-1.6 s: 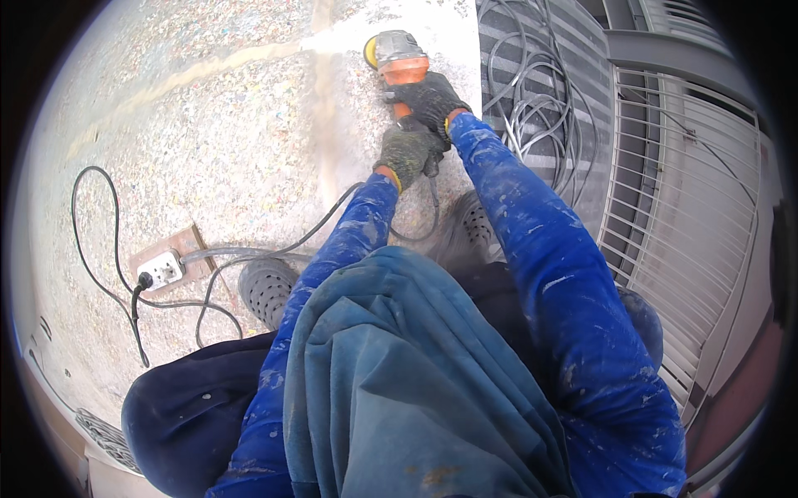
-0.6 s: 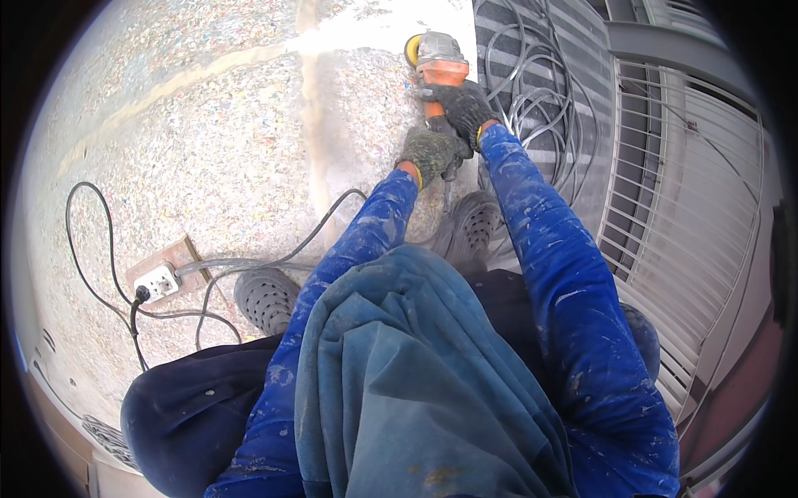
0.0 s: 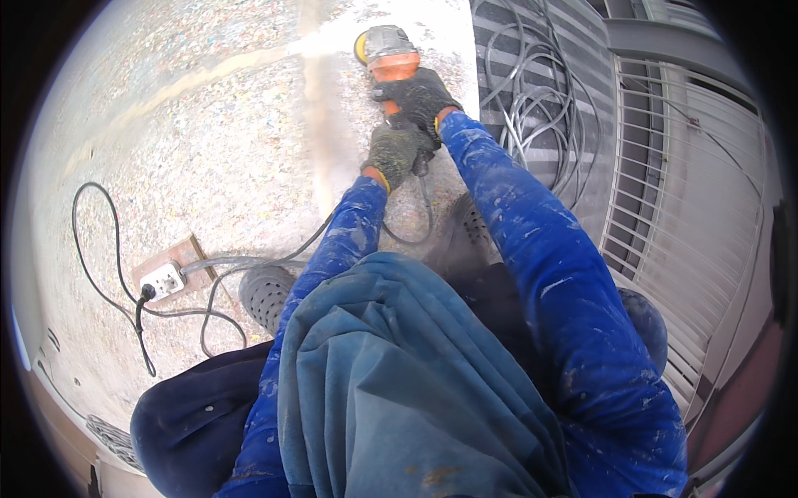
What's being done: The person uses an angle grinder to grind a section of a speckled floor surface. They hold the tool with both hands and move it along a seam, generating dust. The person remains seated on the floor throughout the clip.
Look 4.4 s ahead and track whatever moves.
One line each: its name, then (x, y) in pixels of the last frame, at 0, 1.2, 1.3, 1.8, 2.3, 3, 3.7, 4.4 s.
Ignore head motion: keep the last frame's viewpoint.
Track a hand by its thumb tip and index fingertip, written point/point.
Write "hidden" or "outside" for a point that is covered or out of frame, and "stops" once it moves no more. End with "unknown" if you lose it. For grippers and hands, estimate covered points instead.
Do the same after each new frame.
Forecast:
orange angle grinder: (395, 71) (398, 66) (386, 62) (383, 60) (350, 61) (438, 72) (386, 61) (361, 64)
left hand: (420, 135)/(423, 141) (424, 139)/(422, 141) (416, 131)/(420, 134) (422, 126)/(421, 130) (393, 130)/(391, 132) (455, 138)/(453, 144) (415, 126)/(417, 132) (393, 132)/(405, 132)
right hand: (380, 110)/(379, 89) (386, 101)/(382, 85) (372, 101)/(372, 81) (365, 98)/(370, 79) (338, 99)/(336, 81) (421, 103)/(412, 88) (371, 96)/(370, 81) (349, 100)/(350, 83)

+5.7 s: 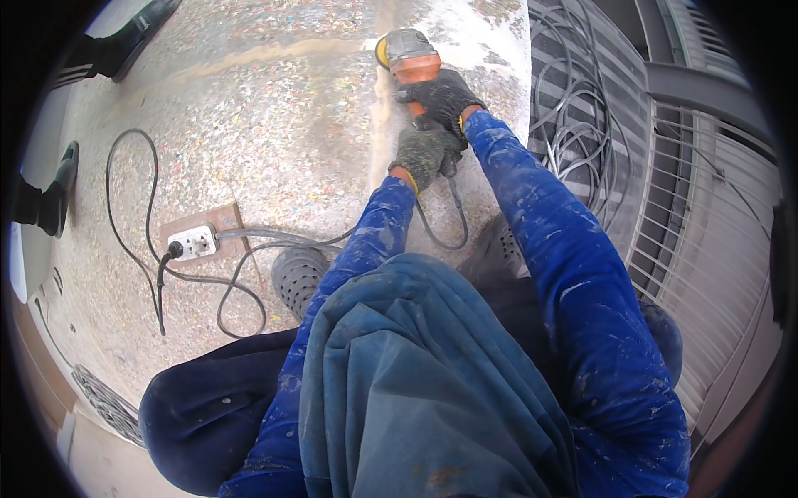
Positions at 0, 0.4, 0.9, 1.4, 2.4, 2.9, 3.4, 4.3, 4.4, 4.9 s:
orange angle grinder: (418, 72) (409, 69) (438, 77) (411, 69) (401, 63) (414, 65) (443, 77) (425, 72) (425, 71) (407, 66)
left hand: (455, 146)/(451, 146) (439, 136)/(453, 137) (462, 144)/(471, 146) (453, 137)/(452, 141) (433, 137)/(447, 132) (455, 129)/(452, 133) (469, 145)/(471, 147) (448, 140)/(462, 145) (448, 140)/(463, 143) (444, 138)/(451, 141)
right hand: (397, 104)/(405, 85) (390, 106)/(396, 86) (418, 107)/(425, 92) (393, 99)/(406, 85) (385, 101)/(396, 83) (398, 100)/(403, 82) (433, 101)/(435, 94) (406, 106)/(416, 87) (405, 105)/(415, 88) (386, 99)/(399, 85)

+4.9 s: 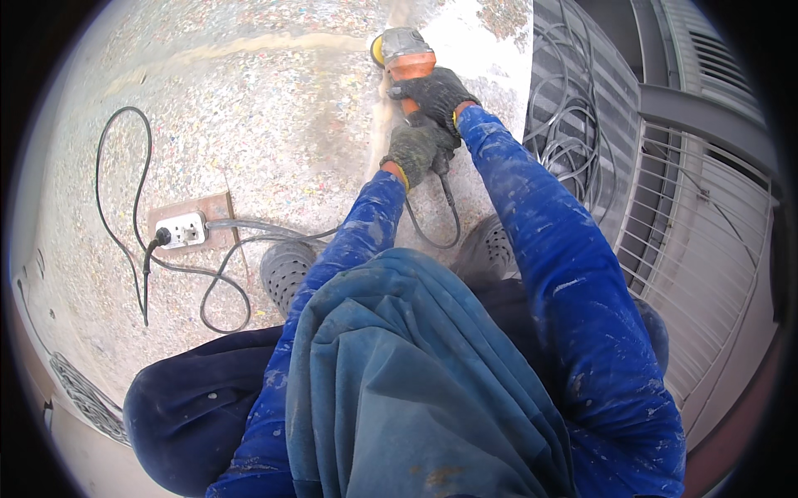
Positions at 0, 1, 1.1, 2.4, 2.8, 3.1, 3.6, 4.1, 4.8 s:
orange angle grinder: (411, 70) (419, 78) (417, 77) (524, 48) (521, 16) (500, 9) (481, 56) (436, 82) (412, 70)
left hand: (441, 143)/(447, 146) (443, 147)/(451, 148) (439, 147)/(448, 147) (541, 128)/(516, 112) (563, 105)/(518, 78) (536, 93)/(504, 79) (498, 133)/(483, 125) (467, 150)/(454, 140) (446, 132)/(430, 127)
right hand: (388, 100)/(401, 88) (405, 124)/(407, 98) (400, 124)/(402, 96) (518, 71)/(503, 50) (530, 50)/(507, 23) (488, 19)/(479, 20) (466, 66)/(464, 70) (418, 116)/(418, 96) (397, 103)/(396, 88)

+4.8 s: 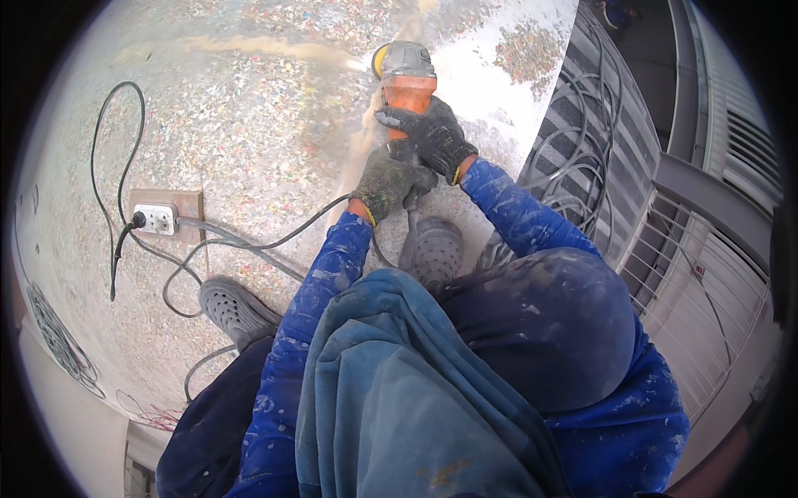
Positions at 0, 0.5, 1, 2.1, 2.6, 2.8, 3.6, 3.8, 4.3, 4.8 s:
orange angle grinder: (407, 101) (410, 103) (416, 107) (402, 107) (434, 67) (441, 59) (416, 131) (419, 110) (423, 108) (410, 103)
left hand: (427, 174)/(413, 164) (431, 177)/(422, 172) (433, 176)/(428, 174) (432, 183)/(423, 173) (455, 134)/(454, 138) (467, 131)/(459, 133) (437, 202)/(425, 188) (442, 191)/(432, 179) (435, 180)/(427, 170) (433, 177)/(426, 175)
right hand: (379, 136)/(386, 117) (386, 138)/(394, 115) (394, 135)/(397, 117) (386, 148)/(382, 119) (410, 97)/(420, 84) (417, 76)/(423, 78) (393, 160)/(404, 134) (398, 157)/(407, 125) (400, 148)/(396, 118) (387, 129)/(394, 114)

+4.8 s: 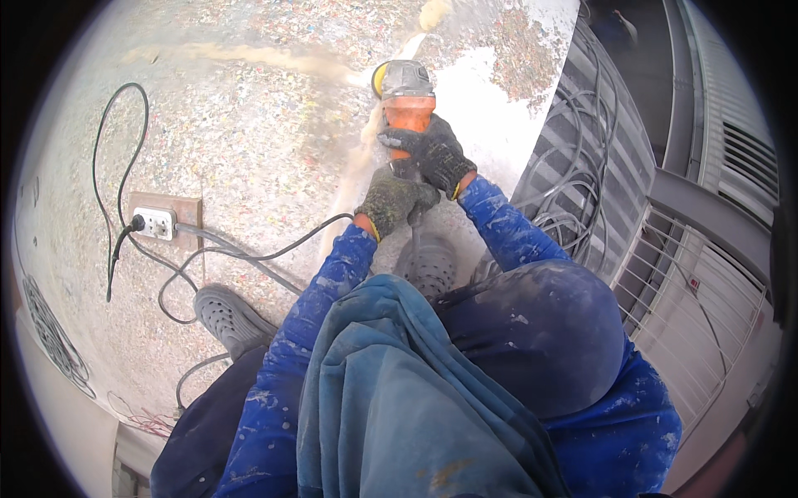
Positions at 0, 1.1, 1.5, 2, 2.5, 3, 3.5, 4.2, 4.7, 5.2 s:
orange angle grinder: (408, 120) (419, 126) (419, 119) (419, 116) (422, 109) (423, 105) (414, 110) (422, 120) (431, 115) (420, 85)
left hand: (429, 193)/(422, 191) (434, 193)/(430, 188) (430, 190)/(436, 186) (445, 191)/(434, 186) (440, 183)/(444, 179) (451, 174)/(446, 175) (443, 179)/(437, 178) (448, 193)/(440, 187) (455, 187)/(445, 183) (451, 158)/(445, 158)
right hand: (385, 146)/(392, 131) (399, 153)/(400, 132) (398, 135)/(406, 129) (399, 134)/(407, 127) (396, 138)/(406, 124) (404, 134)/(400, 110) (394, 130)/(402, 118) (403, 151)/(410, 133) (412, 128)/(414, 127) (399, 100)/(409, 106)

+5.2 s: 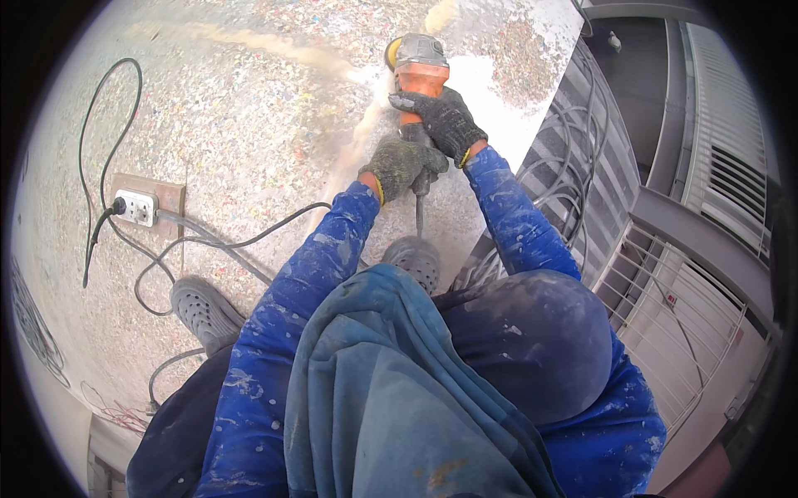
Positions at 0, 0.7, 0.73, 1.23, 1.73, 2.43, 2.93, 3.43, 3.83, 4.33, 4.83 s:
orange angle grinder: (419, 87) (420, 102) (418, 104) (418, 125) (428, 100) (443, 77) (438, 81) (431, 87) (425, 93) (402, 108) (407, 131)
left hand: (443, 162)/(437, 162) (443, 183)/(436, 174) (440, 184)/(435, 176) (431, 194)/(430, 191) (452, 173)/(444, 171) (466, 150)/(456, 151) (461, 155)/(453, 155) (455, 162)/(449, 162) (449, 169)/(441, 169) (416, 182)/(419, 184) (421, 205)/(416, 201)
right hand: (397, 99)/(405, 107) (395, 118)/(404, 120) (394, 118)/(403, 120) (397, 139)/(404, 134) (402, 117)/(417, 119) (421, 102)/(418, 89) (413, 98)/(422, 97) (407, 104)/(420, 108) (398, 112)/(411, 113) (376, 126)/(393, 127) (380, 166)/(395, 142)

